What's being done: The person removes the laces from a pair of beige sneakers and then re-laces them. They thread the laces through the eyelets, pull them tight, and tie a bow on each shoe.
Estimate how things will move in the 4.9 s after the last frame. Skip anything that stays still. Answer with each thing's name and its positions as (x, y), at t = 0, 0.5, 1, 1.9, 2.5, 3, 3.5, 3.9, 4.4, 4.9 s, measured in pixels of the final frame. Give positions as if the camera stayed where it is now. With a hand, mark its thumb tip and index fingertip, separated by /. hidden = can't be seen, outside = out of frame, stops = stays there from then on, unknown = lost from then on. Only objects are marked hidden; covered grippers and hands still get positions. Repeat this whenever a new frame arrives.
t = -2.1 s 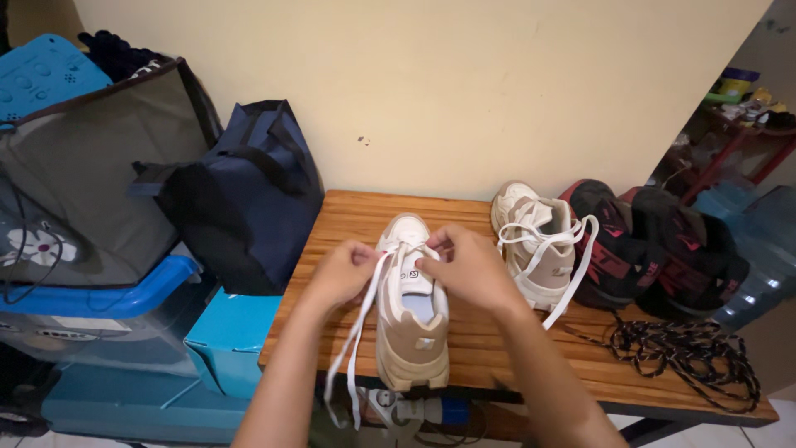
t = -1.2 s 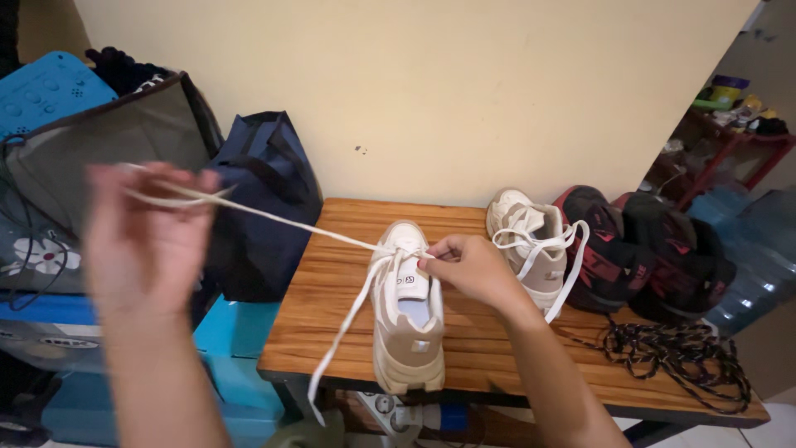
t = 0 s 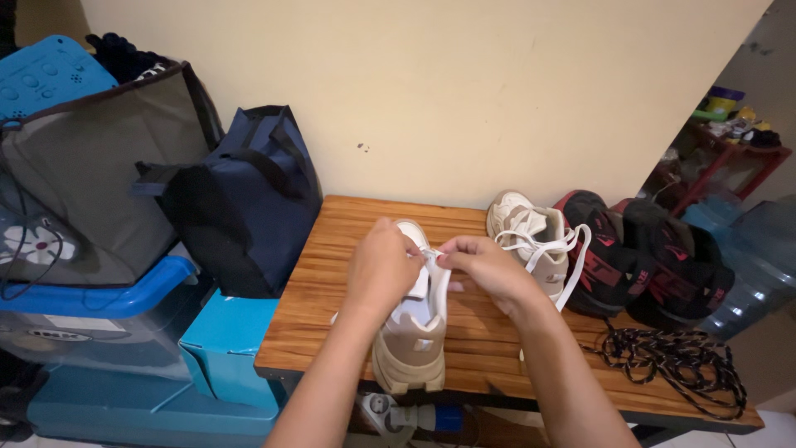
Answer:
white shoelace: (427, 254) (426, 256) (437, 252) (441, 254) (371, 288) (381, 265) (373, 256) (373, 262) (376, 272) (386, 271)
left hand: (423, 257)/(415, 256) (427, 262)/(416, 259) (419, 269)/(405, 232) (406, 258)/(394, 258) (382, 258)/(388, 261) (379, 258)/(383, 259) (214, 208)/(225, 207) (137, 249)/(144, 236) (373, 265)/(371, 252) (386, 268)/(385, 260)
right hand: (441, 257)/(438, 260) (440, 253)/(436, 262) (482, 225)/(473, 229) (586, 178)/(587, 161) (408, 264)/(410, 263) (399, 265)/(403, 260) (423, 271)/(427, 257) (419, 266)/(429, 247) (411, 275)/(423, 252) (416, 269)/(421, 255)

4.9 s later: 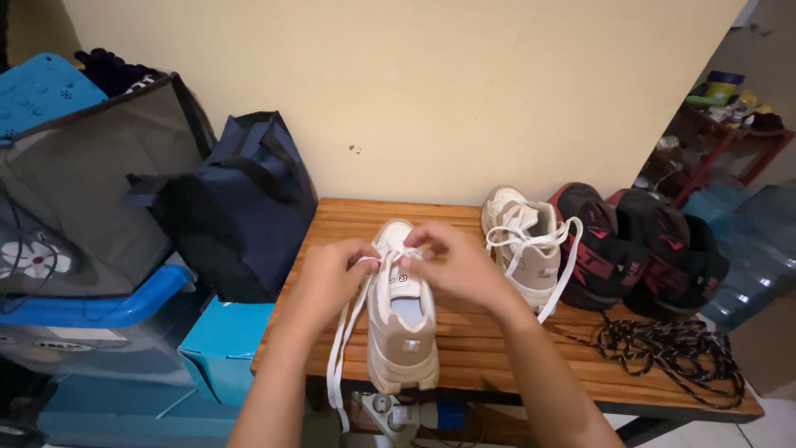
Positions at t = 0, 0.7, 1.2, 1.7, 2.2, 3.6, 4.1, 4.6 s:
white shoelace: (376, 266) (369, 285) (369, 287) (366, 287) (370, 271) (374, 253) (409, 253) (418, 254)
left hand: (375, 263)/(375, 256) (379, 249)/(379, 269) (377, 250)/(379, 274) (363, 250)/(369, 263) (377, 263)/(381, 276) (4, 195)/(8, 167) (401, 242)/(395, 242) (415, 255)/(410, 255)
right hand: (405, 263)/(410, 249) (400, 265)/(404, 253) (403, 264)/(407, 255) (405, 267)/(408, 246) (407, 265)/(407, 239) (426, 253)/(425, 260) stops

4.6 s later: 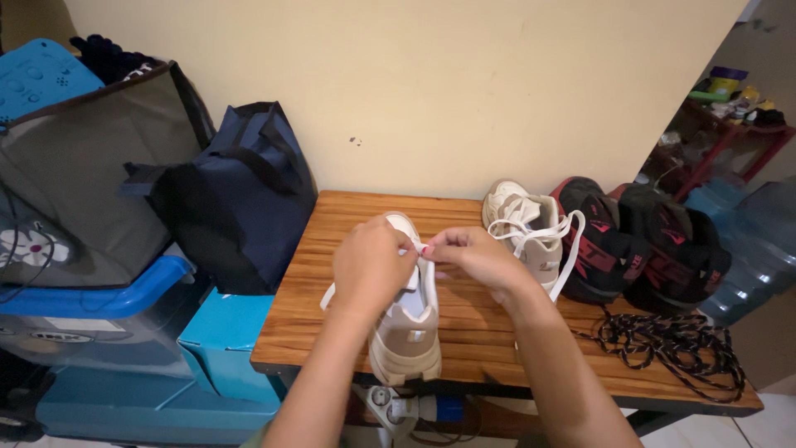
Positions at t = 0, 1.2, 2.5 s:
white shoelace: (418, 249) (425, 246) (387, 248)
left hand: (414, 250)/(409, 249) (413, 265)/(395, 234) (259, 118)/(290, 129)
right hand: (426, 249)/(425, 255) (468, 217)/(460, 223) (528, 132)/(521, 123)

